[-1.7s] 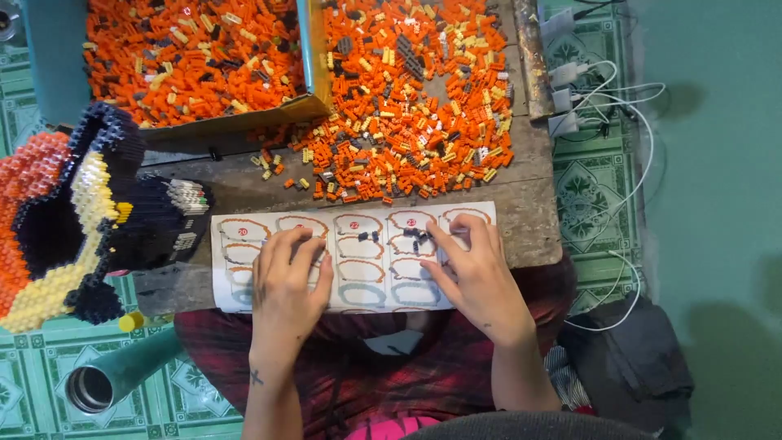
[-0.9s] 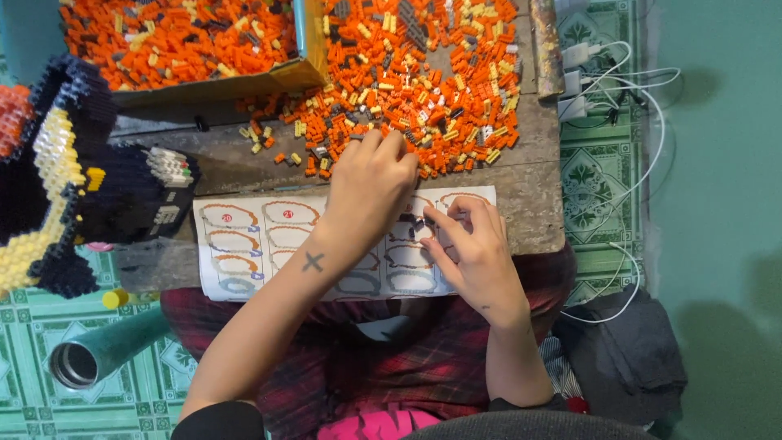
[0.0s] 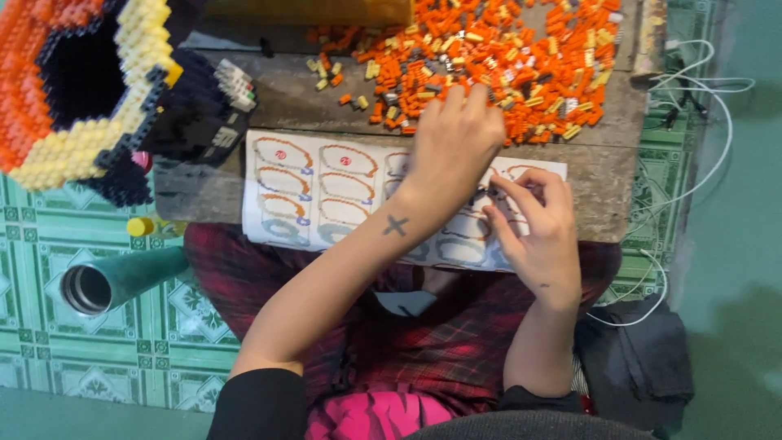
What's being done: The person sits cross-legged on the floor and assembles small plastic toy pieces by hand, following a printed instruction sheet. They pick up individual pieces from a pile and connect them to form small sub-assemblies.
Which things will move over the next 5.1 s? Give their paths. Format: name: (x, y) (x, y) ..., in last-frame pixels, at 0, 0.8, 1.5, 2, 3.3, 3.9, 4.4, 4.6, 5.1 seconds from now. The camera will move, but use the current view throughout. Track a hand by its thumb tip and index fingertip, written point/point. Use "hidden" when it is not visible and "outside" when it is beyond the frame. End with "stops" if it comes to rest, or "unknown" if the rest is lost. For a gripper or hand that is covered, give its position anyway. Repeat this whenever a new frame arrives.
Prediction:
left hand: (485, 124)/(482, 132) (392, 218)/(395, 209) (386, 202)/(398, 186) (391, 196)/(394, 198) (395, 195)/(392, 186) (395, 193)/(394, 189) stops
right hand: (485, 205)/(496, 178) (489, 204)/(498, 183) (383, 76)/(385, 74) (403, 161)/(394, 152) (409, 194)/(401, 196) (410, 193)/(401, 195) (409, 195)/(404, 194) (415, 205)/(409, 200) (409, 204)/(408, 201)

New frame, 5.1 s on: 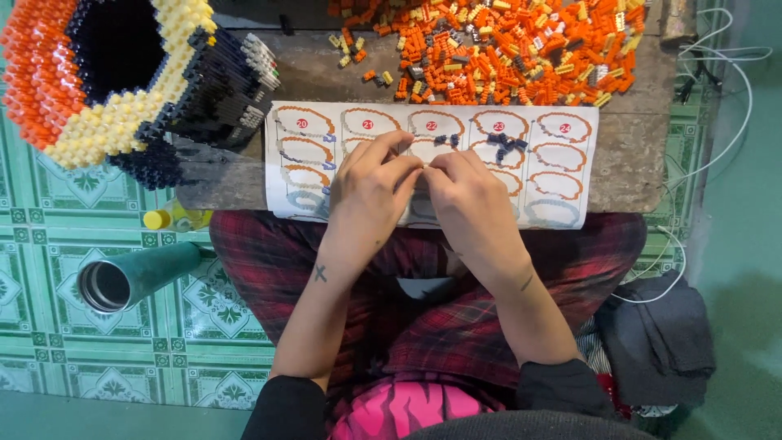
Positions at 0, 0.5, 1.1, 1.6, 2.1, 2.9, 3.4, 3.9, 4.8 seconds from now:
left hand: (419, 170)/(420, 166) (420, 169)/(420, 169) (419, 168)/(419, 168) (323, 62)/(338, 35) (343, 41)/(341, 41) (408, 178)/(409, 173) stops

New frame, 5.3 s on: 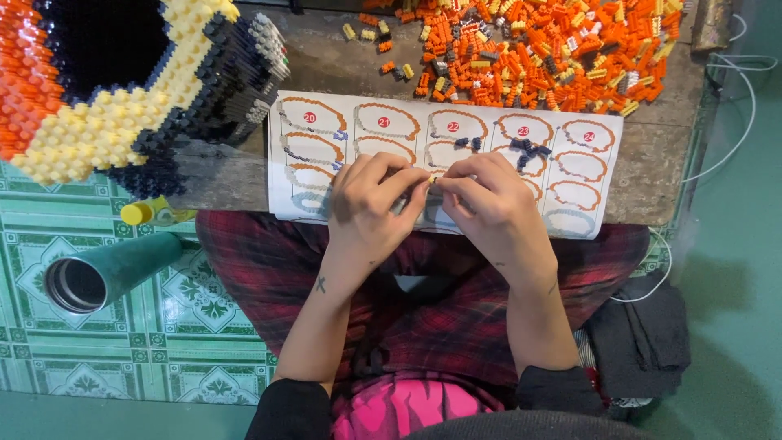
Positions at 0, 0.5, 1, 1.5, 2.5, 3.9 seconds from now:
right hand: (452, 182)/(441, 183) (451, 179)/(439, 184) (452, 178)/(441, 183) (453, 178)/(442, 181) (467, 35)/outside (471, 80)/(467, 84)

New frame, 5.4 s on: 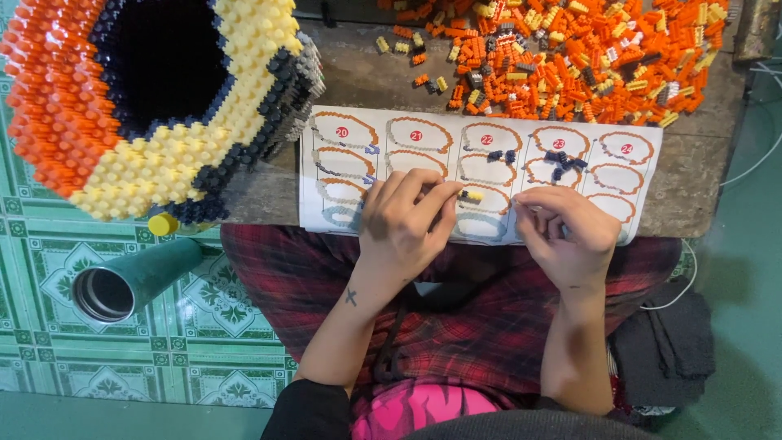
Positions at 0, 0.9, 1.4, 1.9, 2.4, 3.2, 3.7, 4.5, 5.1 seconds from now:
small yellow and black brick assembly: (468, 196) (463, 195) (463, 195) (463, 195) (465, 202) (488, 216) (488, 203) (488, 194) (487, 200)
large orange, yellow and black brick model: (159, 98) (159, 98) (156, 85) (157, 76) stops
left hand: (451, 196)/(457, 188) (234, 196)/(146, 182) (271, 124)/(187, 111) (323, 209)/(305, 215) (452, 200)/(452, 194) (486, 217)/(487, 195) (487, 212)/(493, 191) (482, 201)/(489, 177) (487, 206)/(486, 183)
right hand: (515, 199)/(516, 196) (518, 203)/(522, 201) (518, 201)/(516, 204) (519, 202)/(519, 198) (518, 201)/(519, 198) (522, 204)/(522, 201) (521, 205)/(520, 201) (500, 190)/(501, 184) (491, 199)/(497, 198)

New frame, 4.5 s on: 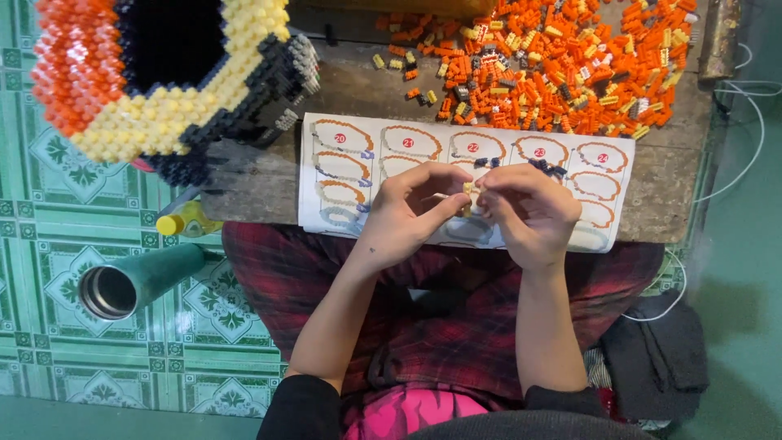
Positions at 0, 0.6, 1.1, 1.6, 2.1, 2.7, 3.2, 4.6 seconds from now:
small yellow and black brick assembly: (472, 193) (471, 199) (470, 195) (467, 194) (465, 201) (465, 199) (466, 198) (454, 176)
left hand: (465, 198)/(472, 177) (470, 204)/(470, 183) (472, 201)/(472, 185) (467, 201)/(468, 183) (465, 205)/(473, 193) (464, 205)/(471, 191) (464, 203)/(472, 193) (455, 180)/(457, 171)
right hand: (482, 189)/(483, 183) (475, 197)/(480, 197) (472, 196)/(476, 193) (510, 168)/(511, 156) (527, 36)/(524, 19) (522, 40)/(529, 32) (536, 41)/(538, 40) (437, 132)/(442, 126)

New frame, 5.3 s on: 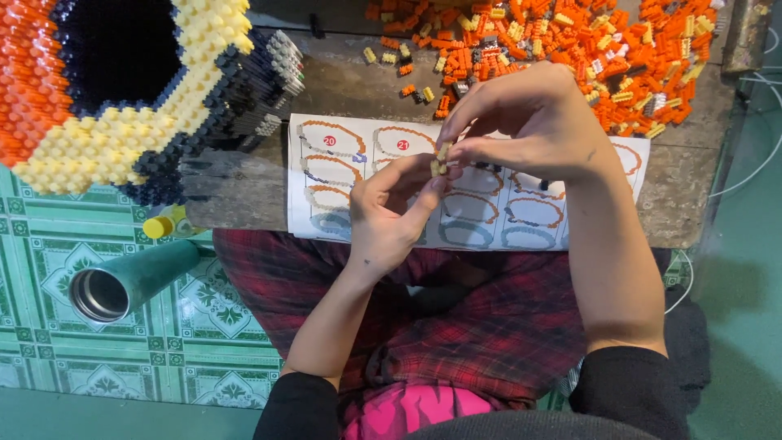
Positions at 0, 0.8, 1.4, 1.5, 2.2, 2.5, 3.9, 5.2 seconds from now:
tiny yellow brick: (442, 153) (445, 161) (442, 161) (442, 160) (440, 160) (441, 162) (435, 176) (426, 158)
left hand: (443, 181)/(445, 160) (444, 179)/(443, 156) (443, 175)/(441, 160) (442, 174)/(442, 160) (441, 174)/(440, 157) (441, 176)/(439, 161) (438, 189)/(439, 190) (432, 174)/(430, 167)
right hand: (451, 156)/(447, 141) (450, 167)/(443, 153) (445, 167)/(439, 151) (446, 167)/(438, 151) (439, 168)/(441, 155) (435, 168)/(443, 158) (494, 41)/(481, 42) (441, 120)/(448, 106)

